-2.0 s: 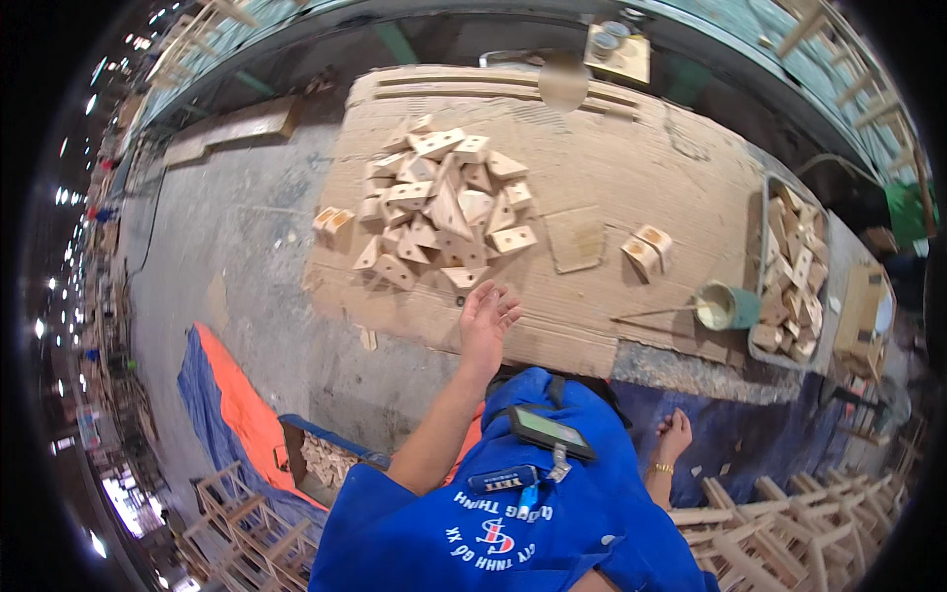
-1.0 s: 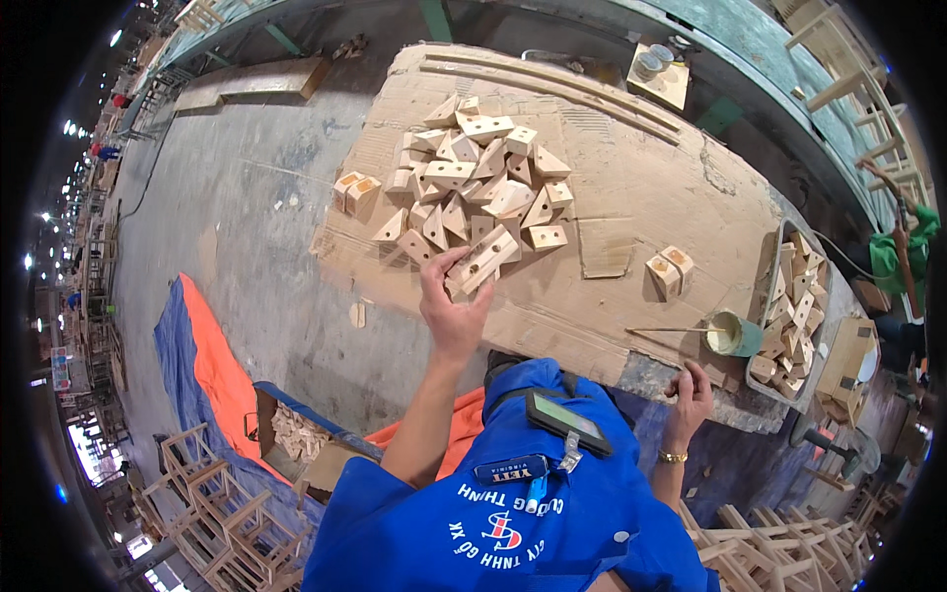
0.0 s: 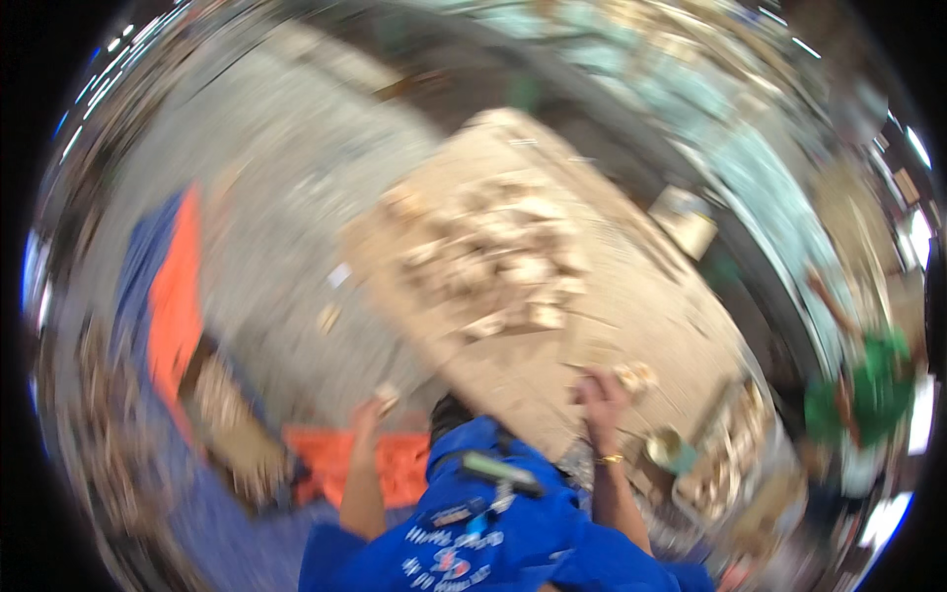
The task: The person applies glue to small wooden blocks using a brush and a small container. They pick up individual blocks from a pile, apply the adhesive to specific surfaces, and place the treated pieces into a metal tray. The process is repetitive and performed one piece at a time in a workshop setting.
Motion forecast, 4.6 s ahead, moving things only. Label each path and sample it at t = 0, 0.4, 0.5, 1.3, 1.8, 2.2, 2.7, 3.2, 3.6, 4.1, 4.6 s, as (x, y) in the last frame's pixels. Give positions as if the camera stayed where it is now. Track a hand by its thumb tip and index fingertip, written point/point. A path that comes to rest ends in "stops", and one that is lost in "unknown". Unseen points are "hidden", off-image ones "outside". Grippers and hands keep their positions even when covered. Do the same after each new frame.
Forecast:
drilled wooden corner block: hidden (698, 485) (698, 485) (698, 485) (698, 485) (698, 485) (696, 487) (703, 488) (702, 467) (691, 448) (685, 435)
left hand: (380, 394)/(384, 393) (414, 401)/(412, 398) (427, 407)/(427, 404) (536, 417)/(539, 408) (545, 430)/(552, 420) (542, 426)/(549, 417) (548, 409)/(557, 402) (607, 373)/(632, 360) (609, 374)/(636, 367) (616, 380)/(632, 366) (617, 386)/(632, 369)
right hand: (584, 383)/(582, 370) (589, 429)/(589, 420) (598, 439)/(598, 432) (603, 455)/(605, 446) (600, 462)/(601, 454) (601, 454)/(611, 444) (687, 490)/(702, 479) (697, 492)/(702, 490) (694, 480)/(695, 475) (686, 461)/(685, 454) (681, 449)/(680, 441)

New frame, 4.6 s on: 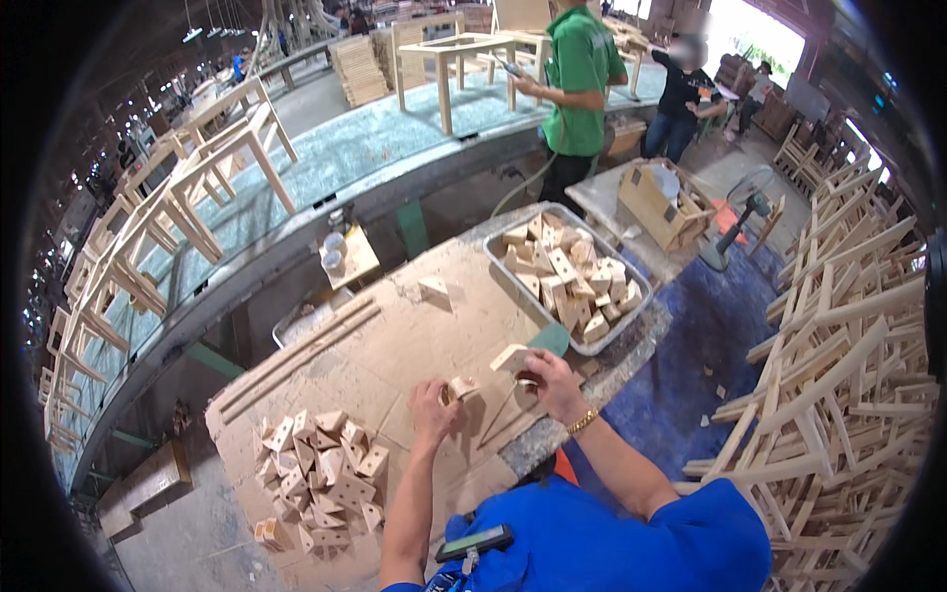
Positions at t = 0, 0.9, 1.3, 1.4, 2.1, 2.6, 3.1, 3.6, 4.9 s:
wooden glue brush: (497, 413) (497, 413) (497, 413) (497, 415) (549, 364) (555, 363) (567, 360) (551, 367) (556, 367)
drilled wooden corner block: (512, 358) (449, 403) (439, 407) (433, 404) (435, 423) (454, 417) (487, 396) (494, 387) (449, 395)
left hand: (460, 401)/(447, 382) (446, 412)/(443, 399) (442, 412)/(425, 407) (437, 410)/(419, 406) (435, 429)/(423, 423) (452, 428)/(443, 414) (474, 404)/(483, 389) (473, 398)/(488, 377) (462, 402)/(432, 390)
right hand: (530, 359)/(525, 352) (505, 414)/(501, 391) (518, 416)/(503, 403) (515, 417)/(503, 407) (542, 364)/(542, 360) (554, 360)/(558, 359) (576, 361)/(579, 361) (563, 365)/(565, 361) (578, 360)/(575, 367)

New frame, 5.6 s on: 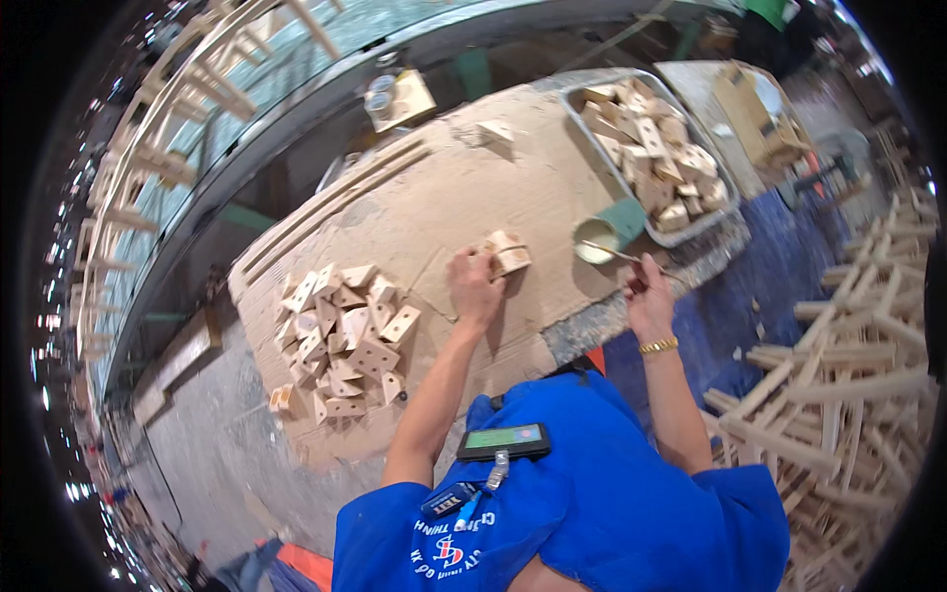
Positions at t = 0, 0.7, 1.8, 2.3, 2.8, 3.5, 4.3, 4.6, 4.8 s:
wooden glue brush: (629, 258) (658, 275) (637, 270) (640, 263) (644, 263) (641, 265) (643, 266) (630, 264) (633, 259)
drilled wooden corner block: (505, 244) (302, 193) (301, 216) stops
drilled wooden corner block: (511, 260) (301, 202) (292, 224) stops
drilled wooden corner block: hidden hidden (633, 192) (523, 260) (566, 252) (559, 250) (514, 259) stops
left hand: (502, 279)/(488, 250) (327, 195)/(282, 196) (638, 187)/(632, 169) (524, 258)/(514, 243) (566, 285)/(549, 250) (558, 280)/(540, 241) (500, 262)/(518, 243) (506, 265)/(513, 242) (508, 258)/(517, 242)
right hand: (649, 256)/(646, 263) (671, 275)/(665, 275) (642, 268)/(642, 266) (645, 262)/(646, 258) (655, 265)/(656, 261) (650, 272)/(655, 266) (633, 261)/(635, 260) (637, 268)/(644, 267) (641, 262)/(646, 263)

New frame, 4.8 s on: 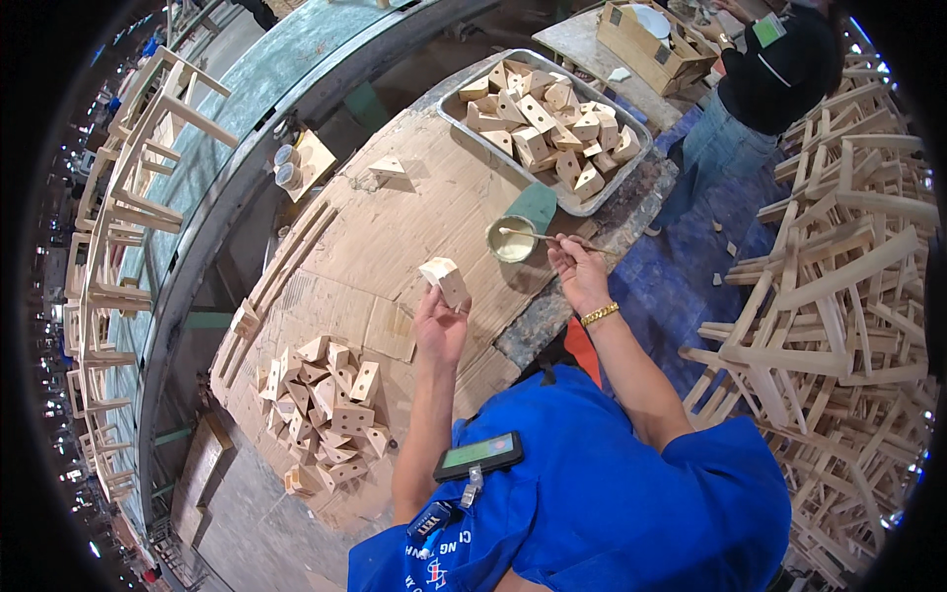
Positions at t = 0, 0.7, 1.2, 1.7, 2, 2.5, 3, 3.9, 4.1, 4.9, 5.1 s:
wooden glue brush: (556, 240) (539, 243) (537, 251) (542, 250) (566, 250) (557, 246) (538, 249) (540, 249) (561, 232) (504, 283) (488, 309)
drilled wooden corner block: (444, 280) (462, 269) (459, 270) (406, 239) (406, 214) (408, 223) (416, 215) (300, 247) (292, 244) (295, 252) (295, 252)
drilled wooden corner block: (388, 167) (388, 167) (388, 167) (388, 167) (388, 167) (394, 172) (406, 196) (300, 236) (296, 233) (304, 242) (304, 242)
left hand: (432, 289)/(437, 270) (434, 278)/(457, 258) (430, 279)/(452, 259) (415, 242)/(400, 227) (405, 206)/(391, 186) (394, 185)/(390, 158) (410, 225)/(403, 172) (307, 232)/(271, 248) (307, 228)/(268, 247) (484, 335)/(479, 320) (479, 340)/(473, 329)
right hand: (566, 240)/(571, 239) (554, 237)/(554, 231) (553, 240)/(553, 235) (564, 236)/(565, 238) (583, 240)/(585, 241) (575, 233)/(577, 232) (558, 235)/(564, 235) (552, 237)/(554, 236) (570, 226)/(572, 229) (504, 319)/(496, 285) (499, 322)/(490, 290)

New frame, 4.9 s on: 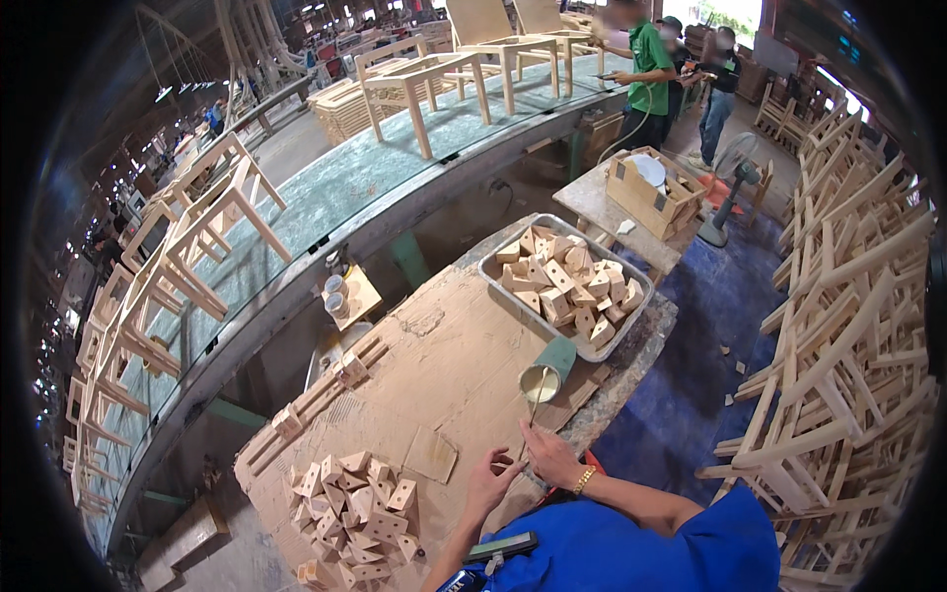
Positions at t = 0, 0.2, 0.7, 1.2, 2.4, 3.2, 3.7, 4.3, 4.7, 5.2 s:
wooden glue brush: (531, 419) (516, 441) (519, 420) (528, 419) (562, 397) (547, 392) (547, 392) (561, 398) stops
left hand: (513, 462)/(508, 450) (508, 467)/(502, 458) (502, 464)/(496, 454) (508, 458)/(515, 454) (495, 476)/(494, 470) (494, 472)/(491, 464) (496, 470)/(495, 460) (493, 473)/(491, 465) (488, 473)/(487, 465) (488, 479)/(488, 473)
right hand: (531, 449)/(524, 420) (525, 452)/(518, 426) (520, 449)/(512, 423) (527, 425)/(524, 409) (556, 393)/(555, 388) (544, 394)/(544, 389) (545, 392)/(545, 389) (546, 393)/(546, 389) (548, 388)/(550, 385) (554, 390)/(551, 383)

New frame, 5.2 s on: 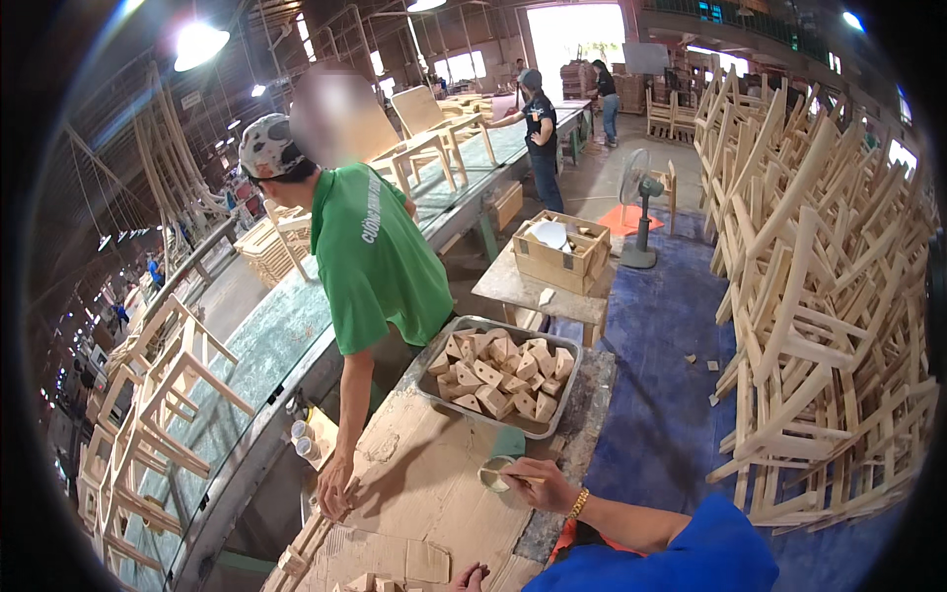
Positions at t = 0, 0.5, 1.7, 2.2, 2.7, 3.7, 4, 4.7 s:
wooden glue brush: (513, 475) (508, 471) (514, 465) (494, 494) (494, 520) hidden hidden hidden
left hand: (482, 567)/(483, 561) (473, 564)/(479, 566) (478, 562)/(481, 557) (487, 568)/(489, 561) (488, 555)/(485, 548) (425, 534)/(415, 509) (429, 559)/(444, 524) (441, 565)/(408, 543)
right hand: (509, 475)/(506, 470) (505, 471)/(503, 468) (517, 459)/(517, 457) (513, 508)/(501, 495) (510, 545)/(491, 520) (442, 558)/(413, 551) (452, 585)/(427, 574) (424, 581)/(400, 576)

